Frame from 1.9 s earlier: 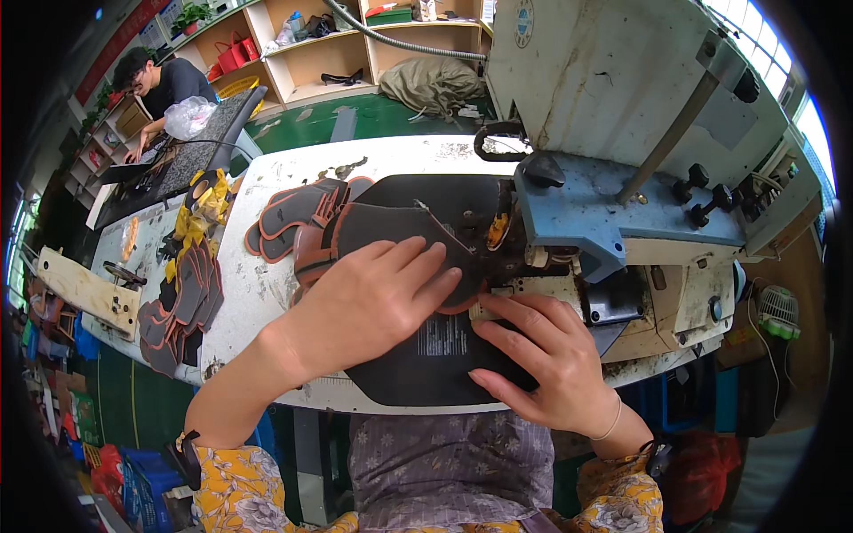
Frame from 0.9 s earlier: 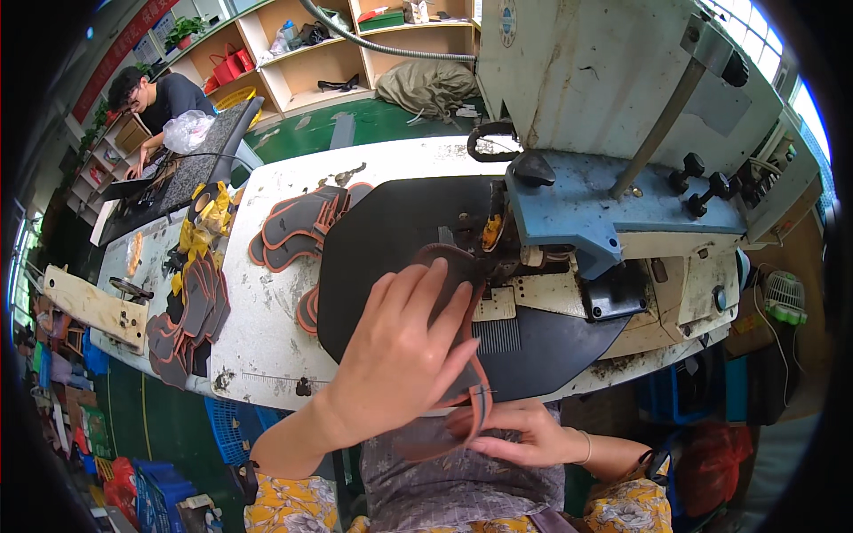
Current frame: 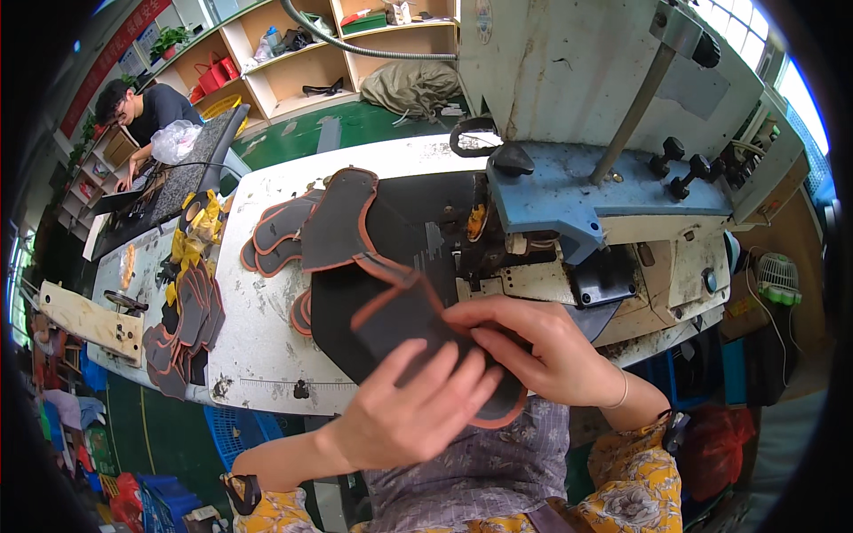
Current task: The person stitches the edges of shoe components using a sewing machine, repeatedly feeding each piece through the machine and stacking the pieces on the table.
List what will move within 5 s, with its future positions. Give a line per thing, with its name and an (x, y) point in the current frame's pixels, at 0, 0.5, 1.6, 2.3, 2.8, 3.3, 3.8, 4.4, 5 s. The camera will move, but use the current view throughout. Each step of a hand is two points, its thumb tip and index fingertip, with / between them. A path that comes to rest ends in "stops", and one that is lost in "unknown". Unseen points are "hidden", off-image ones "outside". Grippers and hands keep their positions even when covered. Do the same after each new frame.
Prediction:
gray shoe piece with orange trim: (397, 296) (403, 211) (382, 219) (395, 265) (418, 278) (427, 267) (429, 239) (185, 255) (182, 333)
gray shoe piece with orange trim: (283, 227) (283, 227) (283, 227) (283, 227) (283, 227) (283, 227) (283, 227) (283, 227) (281, 252)
left hand: (460, 405)/(487, 374) (398, 296)/(445, 266) (412, 310)/(442, 270) (364, 296)/(435, 279) (390, 315)/(436, 272) (435, 365)/(454, 298) (437, 344)/(445, 274) (120, 246)/(139, 234) (188, 332)/(185, 297)
right hand: (475, 343)/(456, 318) (479, 385)/(477, 321) (476, 380)/(480, 310) (463, 380)/(474, 308) (466, 377)/(471, 307) (474, 371)/(480, 333) (478, 372)/(481, 342) (428, 423)/(413, 412) (386, 319)/(373, 271)

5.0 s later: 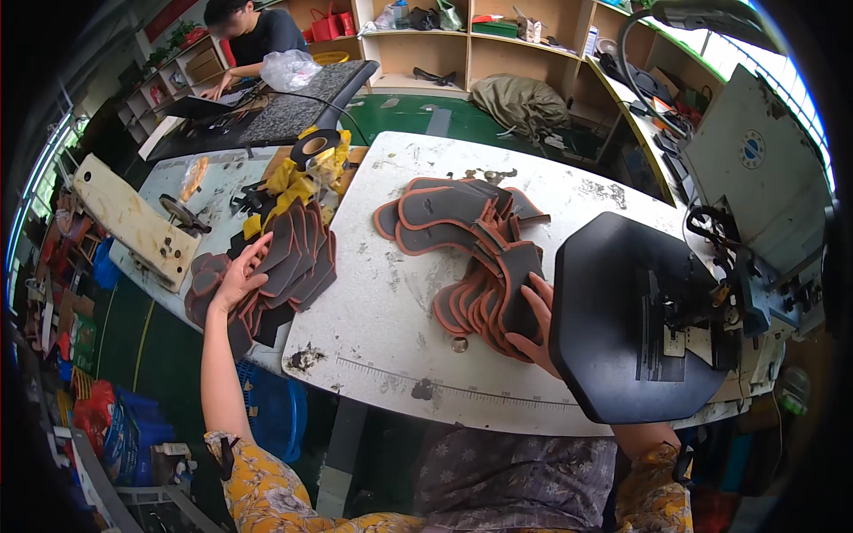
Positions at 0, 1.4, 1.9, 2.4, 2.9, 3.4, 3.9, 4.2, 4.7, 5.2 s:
gray shoe piece with orange trim: (253, 273) (371, 282) stops
gray shoe piece with orange trim: (493, 240) (737, 330) (734, 313) (733, 292) (725, 277) (719, 316) (697, 383) (750, 382) (763, 360) (724, 300)
left hand: (268, 277)/(269, 234) (605, 386)/(649, 340) (606, 369)/(649, 334) (599, 354)/(645, 344) (603, 330)/(647, 317) (612, 357)/(635, 324) (623, 352)/(652, 319) (636, 387)/(655, 334) (612, 360)/(623, 301) (610, 377)/(643, 354)
right hand: (517, 335)/(529, 286) (655, 399)/(661, 363) (654, 395)/(668, 357) (650, 394)/(666, 364) (642, 404)/(662, 363) (640, 407)/(660, 366) (558, 470)/(572, 429) (620, 471)/(608, 458) (679, 439)/(684, 411) (677, 390)/(684, 371)

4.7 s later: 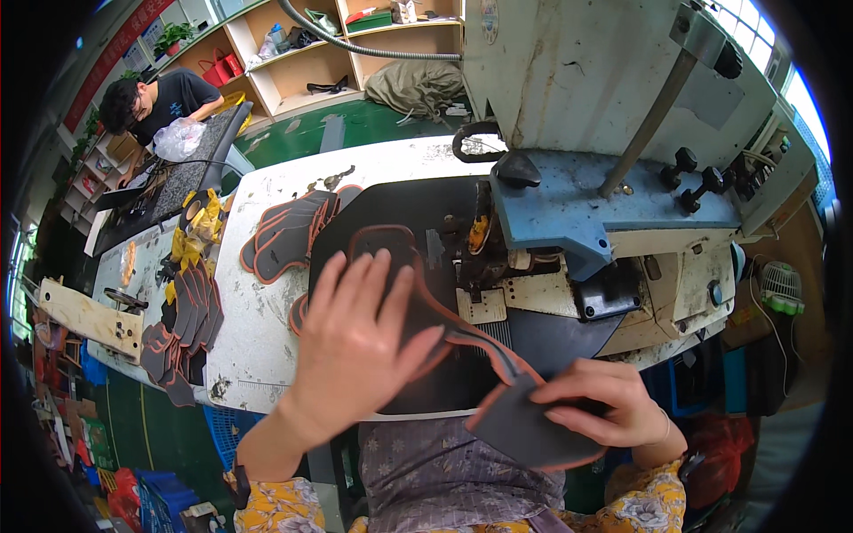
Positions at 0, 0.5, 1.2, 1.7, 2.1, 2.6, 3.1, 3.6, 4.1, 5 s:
gray shoe piece with orange trim: (473, 340) (392, 254) (433, 207) (408, 210) (365, 239) (400, 271) (427, 281) (425, 273) (425, 258) (124, 326)
left hand: (420, 336)/(401, 273) (413, 356)/(448, 324) (392, 297)/(446, 269) (401, 299)/(441, 262) (415, 319)/(431, 272) (370, 305)/(434, 287) (404, 334)/(443, 288) (426, 365)/(447, 297) (434, 371)/(449, 299) (106, 275)/(101, 249)
right hand: (553, 413)/(539, 380) (523, 355)/(515, 332) (469, 405)/(467, 325) (470, 399)/(475, 318) (467, 397)/(472, 328) (460, 395)/(477, 315) (463, 391)/(470, 325) (466, 395)/(472, 336) (473, 384)/(480, 349) (420, 411)/(403, 395)

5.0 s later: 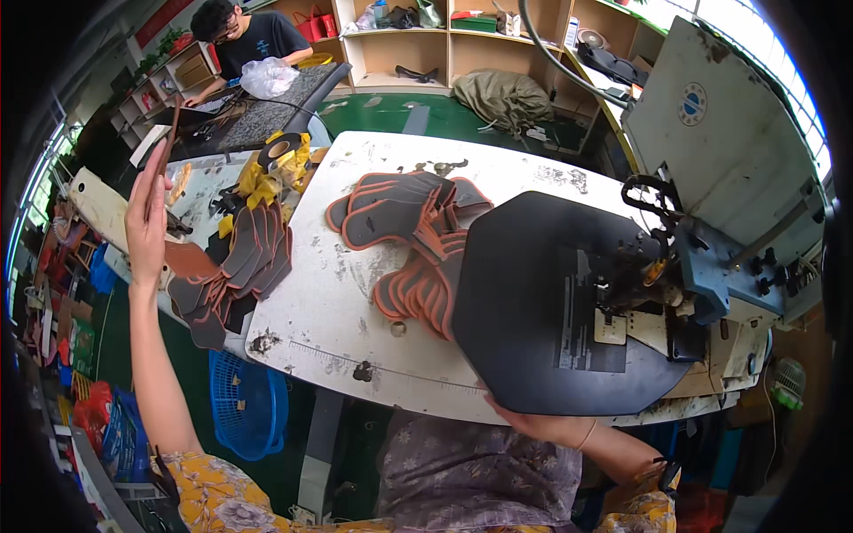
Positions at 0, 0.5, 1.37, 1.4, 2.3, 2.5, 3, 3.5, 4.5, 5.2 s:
gray shoe piece with orange trim: (176, 233) (227, 254) (262, 257) stops
gray shoe piece with orange trim: (420, 233) (420, 233) (582, 286) (585, 285) (591, 261) (591, 249) (591, 224) (567, 237) (599, 387) (637, 373)
left hand: (175, 169)/(181, 138) (223, 248)/(229, 212) (534, 391)/(584, 322) (538, 387)/(587, 320) (535, 358)/(591, 331) (537, 348)/(589, 328) (530, 306)/(589, 300) (547, 316)/(586, 292) (567, 351)/(596, 304) (571, 356)/(582, 306)
right hand: (495, 413)/(486, 394) (477, 377)/(467, 346) (611, 385)/(614, 351) (611, 383)/(614, 349) (604, 376)/(615, 348) (596, 382)/(613, 352) (583, 394)/(603, 351) (580, 393)/(602, 348) (524, 472)/(514, 448) (646, 448)/(649, 418)

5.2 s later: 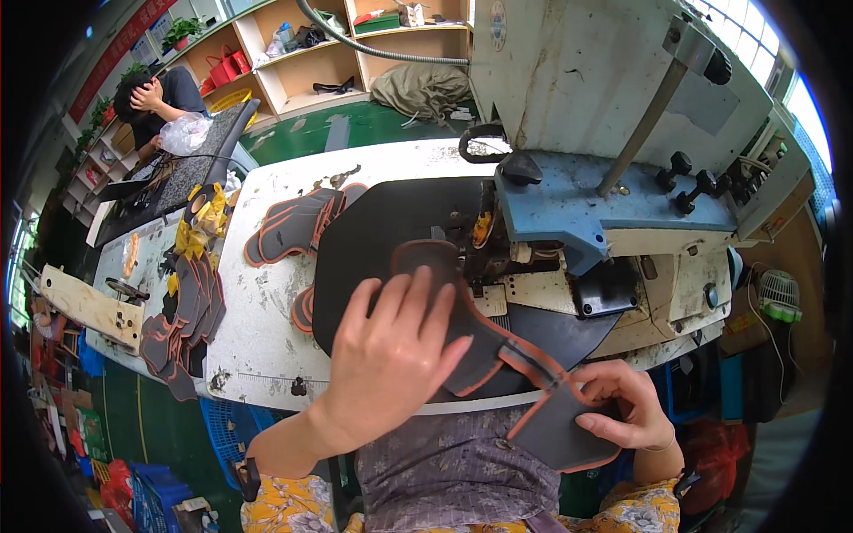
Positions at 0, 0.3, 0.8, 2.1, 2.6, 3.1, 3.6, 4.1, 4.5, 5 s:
gray shoe piece with orange trim: (500, 346) (418, 309) (409, 221) (417, 199) (393, 214) (365, 244) (407, 271) (441, 276) (439, 274) (440, 245)
left hand: (452, 338)/(443, 287) (481, 438)/(491, 395) (417, 330)/(455, 290) (410, 296)/(450, 267) (417, 311)/(442, 273) (404, 315)/(434, 283) (379, 306)/(435, 284) (425, 345)/(451, 292) (448, 367)/(461, 307) (433, 344)/(453, 282)
right hand: (577, 418)/(571, 385) (501, 366)/(462, 325) (487, 388)/(482, 341) (475, 382)/(482, 315) (475, 382)/(481, 314) (468, 377)/(481, 310) (471, 376)/(478, 314) (472, 372)/(476, 321) (481, 369)/(486, 339) (486, 366)/(485, 344)

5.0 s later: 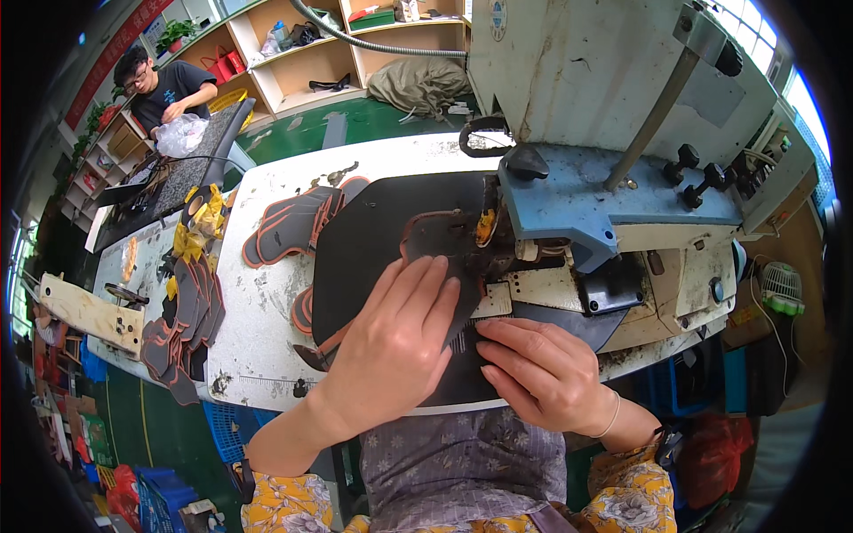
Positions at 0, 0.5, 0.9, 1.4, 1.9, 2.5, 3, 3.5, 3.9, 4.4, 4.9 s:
gray shoe piece with orange trim: (437, 243) (419, 339) (422, 356) (97, 304) (180, 321) stops
gray shoe piece with orange trim: (289, 232) (289, 232) (289, 232) (289, 232) (281, 273) (271, 350) (239, 384) (391, 319) (428, 297) (409, 259) (391, 233)
left hand: (433, 345)/(452, 281) (350, 379)/(399, 345) (361, 403)/(403, 366) (106, 320)/(103, 299) (167, 307)/(170, 283) (165, 323)/(165, 313) (214, 360)/(188, 304) (355, 343)/(366, 275) (419, 352)/(456, 298) (425, 363)/(466, 303) (408, 334)/(463, 312)
right hand: (488, 367)/(487, 345) (490, 375)/(486, 344) (443, 397)/(441, 381) (404, 356)/(387, 332) (410, 352)/(387, 326) (418, 380)/(388, 370) (402, 419)/(362, 412) (506, 371)/(476, 340) (513, 359)/(492, 325) (508, 358)/(493, 320) (495, 366)/(493, 330)

